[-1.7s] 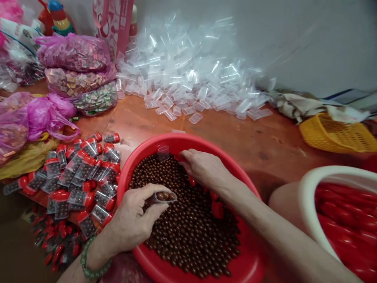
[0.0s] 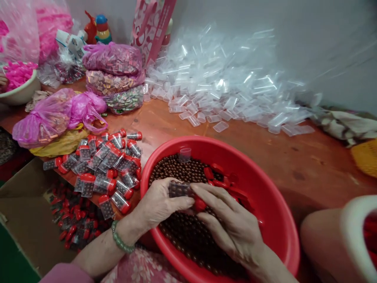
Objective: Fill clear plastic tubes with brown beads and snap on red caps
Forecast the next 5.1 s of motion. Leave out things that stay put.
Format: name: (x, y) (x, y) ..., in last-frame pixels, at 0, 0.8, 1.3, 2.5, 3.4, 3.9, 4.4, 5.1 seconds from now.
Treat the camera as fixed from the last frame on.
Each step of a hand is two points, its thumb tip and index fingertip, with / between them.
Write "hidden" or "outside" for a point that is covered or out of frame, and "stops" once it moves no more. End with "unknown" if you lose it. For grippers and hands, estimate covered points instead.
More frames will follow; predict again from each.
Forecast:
clear plastic tube: (180, 190) (190, 197) (190, 202) (190, 200) (188, 192) (187, 198) (188, 191) (204, 196)
red cap: (200, 204) (198, 185) (204, 194) (223, 194) (211, 181) (198, 188) (216, 182) (242, 189)
left hand: (208, 204)/(191, 193) (208, 209)/(196, 209) (202, 213)/(198, 210) (202, 212)/(204, 207) (192, 178)/(206, 194) (200, 196)/(204, 203) (200, 195)/(206, 197) (212, 206)/(224, 198)
right hand: (200, 207)/(189, 188) (201, 190)/(197, 183) (208, 199)/(200, 192) (230, 199)/(217, 192) (212, 185)/(210, 175) (203, 189)/(193, 189) (215, 177)/(215, 170) (240, 195)/(247, 181)

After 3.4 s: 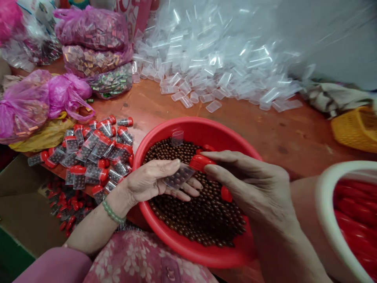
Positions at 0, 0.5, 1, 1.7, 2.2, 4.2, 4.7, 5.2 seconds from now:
clear plastic tube: (178, 176) (178, 182) (179, 175) (195, 178) (191, 180) (175, 195) (79, 215) hidden
red cap: (201, 163) (189, 171) (206, 163) (233, 168) (202, 169) (177, 182) (86, 210) hidden
clear plastic tube: (177, 138) (177, 138) (177, 138) (177, 138) (177, 138) (177, 138) (178, 135) (170, 166)
left hand: (183, 162)/(197, 176) (190, 179)/(194, 185) (191, 178)/(197, 179) (203, 187)/(214, 178) (200, 187)/(214, 184) unknown
right hand: (203, 166)/(201, 156) (194, 172)/(184, 173) (206, 158)/(206, 151) (230, 174)/(238, 159) (204, 175)/(208, 160) (171, 193)/(174, 172) (171, 140)/(179, 132) (164, 171)/(172, 171)

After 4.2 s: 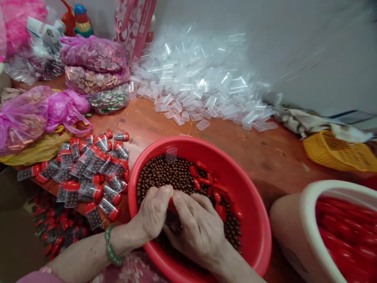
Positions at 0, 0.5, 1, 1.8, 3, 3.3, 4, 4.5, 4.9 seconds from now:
clear plastic tube: (171, 219) (69, 239) hidden hidden hidden hidden hidden hidden hidden
red cap: (173, 204) (77, 233) hidden hidden hidden hidden hidden hidden hidden
clear plastic tube: (171, 154) (173, 153) (165, 183) (167, 201) (169, 191) (160, 180) (166, 183) (169, 185) (169, 186)
red cap: hidden hidden hidden hidden (188, 191) (173, 181) (187, 171) (181, 178) (190, 173)
right hand: (167, 215)/(170, 195) (166, 157)/(173, 150) (160, 189)/(167, 189) (171, 201)/(174, 212) (189, 193)/(184, 193) (176, 178)/(171, 178) (189, 175)/(187, 168) (184, 183)/(178, 178) (192, 179)/(189, 171)

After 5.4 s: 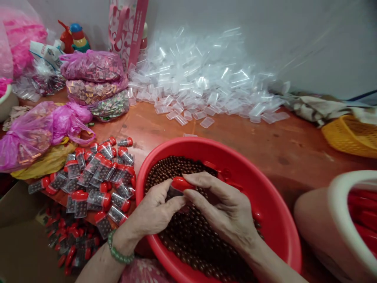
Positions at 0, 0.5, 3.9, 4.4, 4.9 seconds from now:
bunch of empty clear tubes: hidden hidden (197, 98) (211, 159) (186, 166)
left hand: (190, 197)/(197, 191) (193, 195)/(193, 197) (205, 113)/(194, 92) unknown
right hand: (184, 194)/(182, 182) (171, 200)/(175, 176) (202, 106)/(205, 84) (223, 175)/(219, 137) (194, 179)/(183, 156)

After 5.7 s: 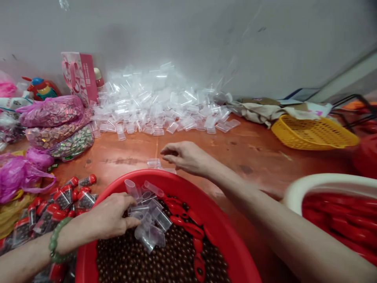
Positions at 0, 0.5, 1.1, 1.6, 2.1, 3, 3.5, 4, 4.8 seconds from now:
few empty clear tubes: (157, 164) (157, 164) (157, 164) (158, 160) (161, 152) (128, 184) (127, 197) hidden hidden
left hand: (141, 222)/(140, 215) (126, 181)/(128, 182) (132, 172)/(137, 162) (152, 168)/(154, 158) (162, 165)/(157, 156) (137, 187)/(140, 180) (133, 189)/(139, 181) (131, 223)/(134, 201) (113, 265)/(117, 233)
right hand: (161, 161)/(156, 160) (156, 170)/(155, 163) (182, 185)/(183, 166) (156, 167)/(154, 155) (154, 158)/(155, 154) (156, 175)/(149, 166) (180, 163)/(183, 169) (141, 238)/(139, 208) outside/(140, 276)

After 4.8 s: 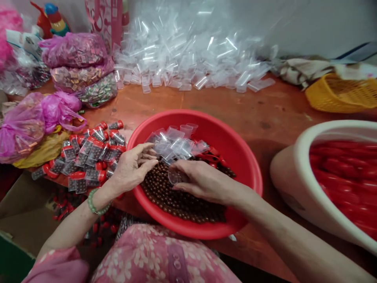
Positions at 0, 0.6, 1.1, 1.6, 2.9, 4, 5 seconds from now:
clear plastic tube: (176, 175) (159, 180) (170, 182) (175, 177) (176, 184) (176, 175) (158, 170)
red cap: hidden hidden hidden hidden hidden (202, 163) (183, 177)
left hand: (159, 162)/(158, 147) (156, 159)/(159, 149) (174, 195)/(179, 164) (178, 184)/(183, 170) (183, 196)/(189, 189) (191, 183)/(186, 173) (179, 174)/(172, 168)
right hand: (175, 183)/(171, 177) (170, 191)/(157, 190) (175, 197)/(162, 179) (184, 190)/(172, 169) (226, 169)/(225, 167) (204, 169)/(191, 158) (185, 181)/(185, 167)

